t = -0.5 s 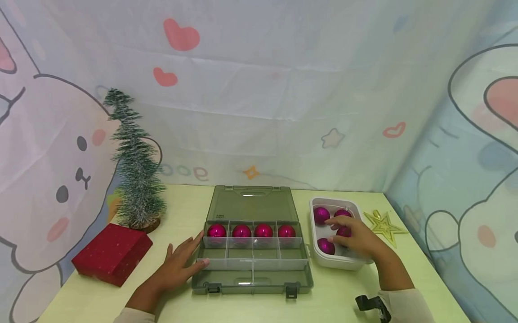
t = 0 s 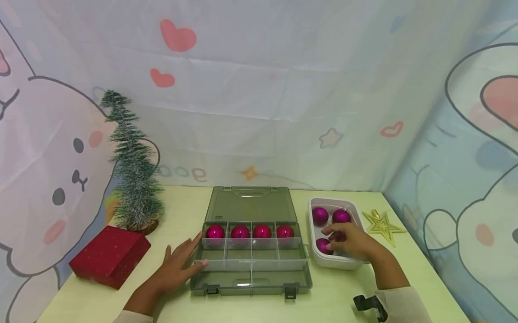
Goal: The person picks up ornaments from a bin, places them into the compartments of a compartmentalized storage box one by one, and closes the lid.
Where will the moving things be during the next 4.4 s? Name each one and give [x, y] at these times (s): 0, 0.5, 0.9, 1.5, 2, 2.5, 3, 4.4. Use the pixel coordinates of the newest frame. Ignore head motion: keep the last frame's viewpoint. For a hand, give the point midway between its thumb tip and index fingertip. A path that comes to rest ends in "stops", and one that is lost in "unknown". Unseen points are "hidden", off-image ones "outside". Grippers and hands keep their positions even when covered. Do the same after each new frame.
purple ball ornament: [324, 246] [324, 244] [325, 243] [329, 228] [330, 218] [308, 218] [280, 220] [225, 233]
right hand: [318, 237] [317, 240] [320, 237] [324, 221] [320, 215] [301, 213] [274, 216] [227, 226]

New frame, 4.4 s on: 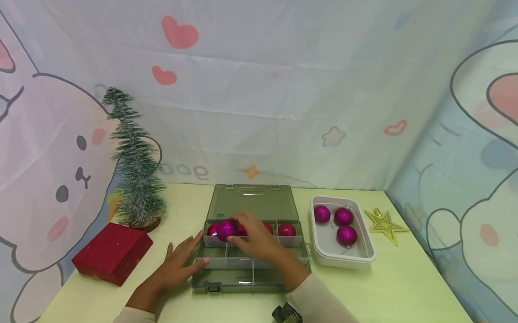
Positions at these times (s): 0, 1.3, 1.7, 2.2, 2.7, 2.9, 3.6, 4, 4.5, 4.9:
purple ball ornament: [227, 231] [214, 247] [213, 251] stops
right hand: [228, 224] [216, 240] [217, 238] [239, 224] [271, 213] [282, 208] [325, 201] [337, 212] [339, 223] [341, 228]

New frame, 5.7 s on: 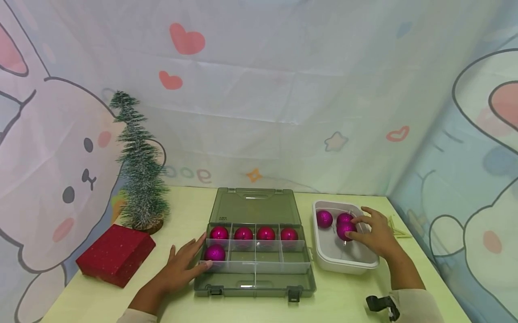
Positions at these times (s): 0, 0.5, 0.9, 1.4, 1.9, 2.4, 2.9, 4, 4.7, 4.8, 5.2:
purple ball ornament: [346, 231] [341, 218] [333, 210] [311, 211] [292, 215] [269, 227] [254, 233] [244, 250] [240, 255] stops
right hand: [341, 225] [337, 212] [330, 201] [308, 204] [291, 209] [269, 222] [255, 227] [245, 242] [246, 242] [247, 240] [256, 232]

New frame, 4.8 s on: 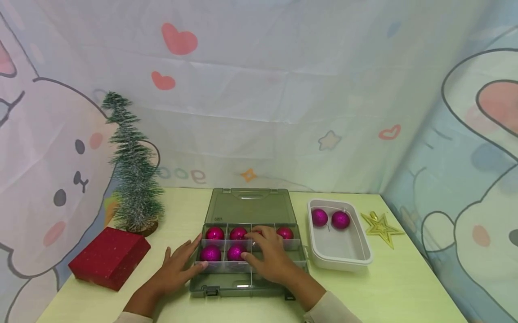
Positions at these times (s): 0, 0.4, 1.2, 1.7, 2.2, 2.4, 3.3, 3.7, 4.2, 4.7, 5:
purple ball ornament: [319, 217] [319, 217] [319, 217] [319, 217] [319, 218] [319, 217] [319, 218] [320, 219] [320, 221] [325, 216] [330, 213]
right hand: [243, 240] [252, 232] [287, 213] [307, 204] [313, 205] [315, 206] [313, 211] [312, 214] [312, 215] [315, 211] [322, 207]

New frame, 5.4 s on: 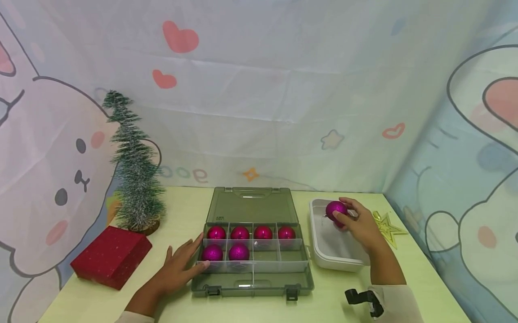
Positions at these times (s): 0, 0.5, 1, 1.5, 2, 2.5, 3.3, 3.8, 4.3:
purple ball ornament: [336, 212] [331, 212] [310, 216] [288, 227] [273, 236] [268, 243] [268, 248] [265, 255] [265, 254]
right hand: [329, 203] [325, 205] [307, 211] [286, 221] [273, 230] [268, 238] [268, 241] [267, 243] [269, 239]

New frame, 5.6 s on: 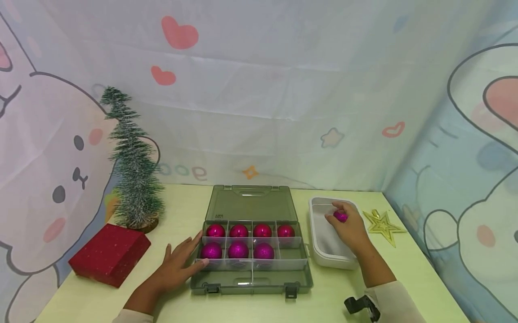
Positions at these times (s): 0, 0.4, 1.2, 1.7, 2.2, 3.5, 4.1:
purple ball ornament: [342, 216] [343, 216] [341, 216] [338, 219] [333, 219] [325, 221] [326, 219]

